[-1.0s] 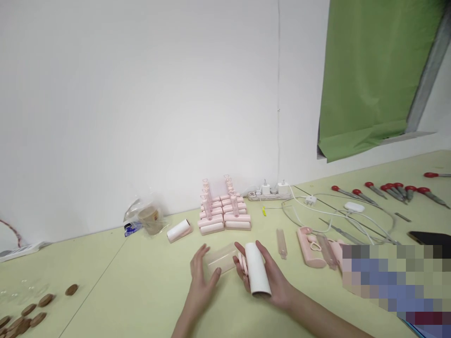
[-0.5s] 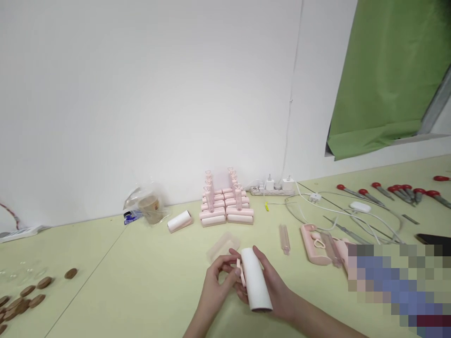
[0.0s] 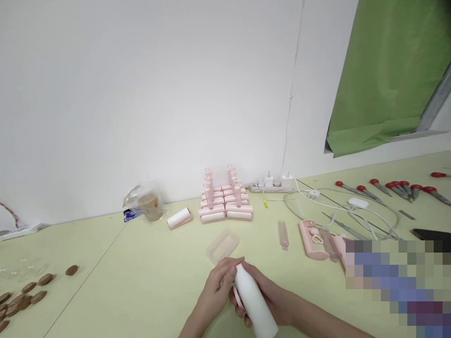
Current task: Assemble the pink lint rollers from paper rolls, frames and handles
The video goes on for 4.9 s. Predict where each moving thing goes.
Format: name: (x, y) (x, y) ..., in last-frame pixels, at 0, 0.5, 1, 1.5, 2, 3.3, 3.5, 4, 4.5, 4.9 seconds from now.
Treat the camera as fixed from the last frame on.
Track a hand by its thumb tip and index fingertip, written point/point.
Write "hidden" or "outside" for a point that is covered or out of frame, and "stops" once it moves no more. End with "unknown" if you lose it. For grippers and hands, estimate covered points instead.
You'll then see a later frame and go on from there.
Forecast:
white paper roll: (255, 301) (232, 262) (235, 266) (245, 265) (234, 285) (231, 283) (235, 287) (260, 322) (253, 322) (248, 312)
pink roller frame: (311, 241) (311, 241) (311, 241) (311, 241) (311, 241) (236, 264) (247, 294) outside outside (259, 325)
round pink end cap: (237, 297) (227, 261) (236, 272) (247, 285) (235, 316) hidden hidden hidden hidden hidden
left hand: (238, 269)/(246, 260) (225, 270)/(228, 251) (230, 281)/(238, 266) (247, 295)/(229, 250) (231, 254)/(245, 273) (225, 257)/(225, 252) (249, 277)/(234, 251) outside/(275, 312) outside/(267, 311) (263, 331)/(261, 280)
right hand: (239, 257)/(235, 298) (245, 245)/(231, 258) (245, 248)/(236, 249) (246, 292)/(242, 232) (278, 257)/(266, 243) (234, 264)/(230, 253) (243, 261)/(234, 251) (284, 331)/(278, 322) (280, 318)/(278, 329) (269, 298)/(265, 292)

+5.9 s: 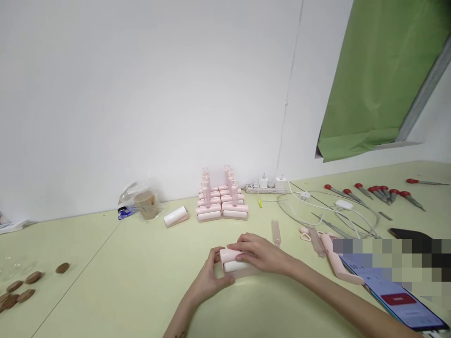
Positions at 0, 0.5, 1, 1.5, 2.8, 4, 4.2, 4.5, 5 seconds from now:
white paper roll: (238, 267) (242, 271) (243, 272) (243, 271) (243, 276) (240, 274) (244, 274) (244, 272) (233, 275)
clear pink roller cover: (240, 273) (243, 276) (244, 276) (244, 276) (243, 281) (240, 279) (244, 278) (244, 275) (233, 279)
pink roller frame: (236, 254) (241, 259) (242, 261) (239, 262) (247, 264) (243, 263) (246, 263) (245, 262) (240, 265)
translucent pink handle: (276, 232) (276, 230) (242, 242) (240, 243) (244, 248) (237, 248) (237, 250) (237, 248) (234, 251)
pink heart-shaped handle cap: (305, 237) (305, 237) (305, 237) (305, 237) (250, 213) (236, 226) (237, 227) (236, 228) (233, 234)
left hand: (232, 279)/(227, 252) (232, 280)/(229, 258) (232, 282)/(229, 258) (232, 281)/(229, 259) (254, 238)/(251, 241) (225, 228)/(246, 247) (233, 230)/(243, 247) (237, 232)/(242, 239) (234, 243)/(246, 260)
right hand: (237, 259)/(226, 250) (265, 225)/(268, 216) (242, 242)/(239, 229) (240, 248)/(239, 238) (249, 217)/(243, 219) (230, 235)/(228, 235) (227, 239)/(216, 242) (226, 238)/(217, 249) (249, 274)/(235, 234)

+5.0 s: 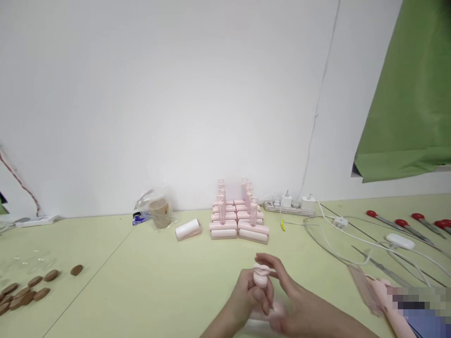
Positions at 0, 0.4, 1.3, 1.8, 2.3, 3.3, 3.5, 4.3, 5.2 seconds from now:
white paper roll: (256, 325) (230, 266) (227, 252) (226, 245) stops
white paper roll: (187, 229) (188, 228) (280, 286) (304, 274) (288, 302) outside outside (278, 310) (262, 320)
clear pink roller cover: (256, 331) (229, 270) (257, 279) (240, 272) (237, 277) stops
pink roller frame: (266, 313) (230, 255) (227, 242) (226, 236) stops
translucent pink handle: (261, 295) (229, 240) (226, 229) (225, 223) stops
pink heart-shaped handle cap: (261, 273) (229, 227) (226, 216) (225, 210) stops
round pink end cap: hidden hidden hidden (284, 270) (267, 308) (262, 289) hidden hidden hidden
left hand: (259, 281)/(272, 303) (194, 231)/(185, 221) (270, 253)/(261, 251) (238, 274)/(230, 263) (264, 297)/(269, 289) (258, 291)/(267, 280) (264, 301)/(269, 282) (272, 326)/(285, 305) (254, 279)/(264, 285)
right hand: (275, 323)/(256, 262) (243, 268)/(235, 251) (277, 269)/(256, 282) (298, 260)/(285, 260) (282, 282)/(268, 293) (272, 315)/outside (271, 307)/outside (285, 289)/(266, 277) (320, 297)/(317, 287)

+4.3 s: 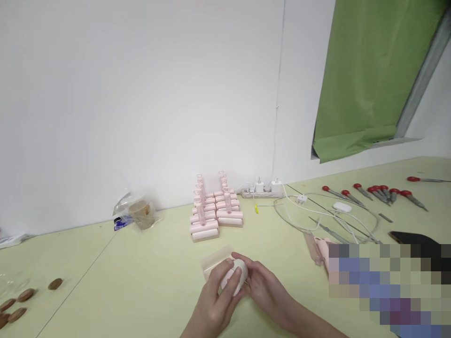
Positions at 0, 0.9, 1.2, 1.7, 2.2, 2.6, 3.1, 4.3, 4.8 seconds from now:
white paper roll: (236, 276) (230, 287) (228, 292) (219, 279) (220, 269) (221, 272) (222, 279) (228, 281) (235, 282)
pink roller frame: (325, 254) (325, 254) (325, 254) (325, 254) (325, 254) (325, 254) (325, 254) (248, 275) (251, 277)
round pink end cap: hidden hidden hidden hidden (235, 314) (227, 292) (224, 305) hidden hidden
left hand: (235, 290)/(241, 271) (223, 258)/(235, 261) (217, 263)/(223, 260) (214, 258)/(213, 245) (211, 254)/(226, 259) (217, 262)/(228, 261) (217, 261)/(228, 267) (216, 261)/(218, 252) (249, 274)/(225, 248)
right hand: (247, 260)/(234, 254) (275, 261)/(274, 254) (323, 262)/(324, 265) (304, 293)/(295, 276) (244, 328)/(235, 321) (238, 303)/(225, 300) (256, 316)/(230, 311) (247, 274)/(243, 264) (252, 270)/(244, 270)

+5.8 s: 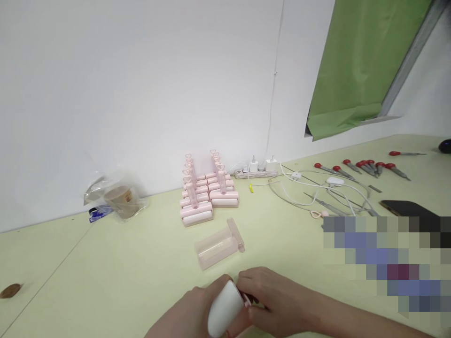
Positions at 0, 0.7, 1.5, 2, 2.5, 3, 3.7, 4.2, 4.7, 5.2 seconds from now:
white paper roll: (225, 309) (221, 275) (217, 285) (224, 281) (224, 282) (230, 292) (228, 289) (231, 298) stops
clear pink roller cover: (216, 249) (214, 275) (213, 298) (217, 296) (218, 295) (228, 304) (231, 303) (233, 315) (232, 310) (231, 308)
pink roller frame: (242, 318) (234, 269) (208, 276) (218, 271) (218, 272) (218, 289) (226, 277) (238, 284) stops
translucent pink handle: (236, 235) (236, 235) (236, 235) (227, 229) (209, 254) (214, 262) (223, 258) (227, 265) (226, 264) (223, 264)
pink heart-shaped handle cap: (317, 214) (317, 214) (317, 214) (317, 214) (317, 214) (317, 214) (295, 200) (292, 202) (219, 236) (217, 239)
left hand: (239, 335)/(237, 310) (229, 287)/(200, 232) (203, 298)/(200, 266) (203, 299)/(201, 268) (204, 300)/(200, 268) (230, 322)/(206, 307) (206, 312)/(202, 262) (238, 249)/(244, 251) (241, 256)/(235, 264) (233, 263)/(241, 270)
right hand: (259, 308)/(253, 313) (237, 260)/(231, 258) (210, 263)/(207, 255) (222, 228)/(228, 228) (211, 263)/(216, 256) (215, 265)/(224, 259) (295, 205)/(299, 211) (288, 208)/(284, 208) (210, 257)/(226, 244) (207, 253)/(197, 268)

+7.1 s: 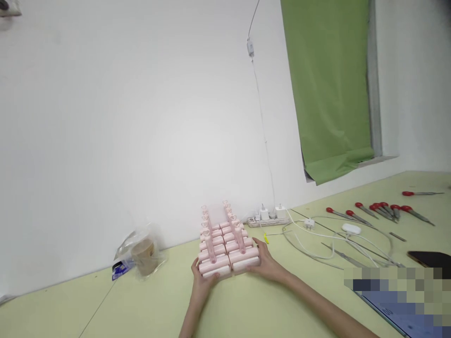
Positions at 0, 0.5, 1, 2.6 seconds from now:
white paper roll: (216, 272) (217, 274) (217, 274) (236, 316)
pink roller frame: (215, 263) (215, 265) (215, 265) (233, 302)
translucent pink handle: (211, 251) (212, 252) (212, 252) (227, 281)
pink heart-shaped handle cap: (209, 237) (209, 237) (209, 237) (222, 260)
left hand: (216, 269)/(197, 256) (188, 239)/(191, 236) (190, 240)/(194, 238) (219, 317)/(217, 292)

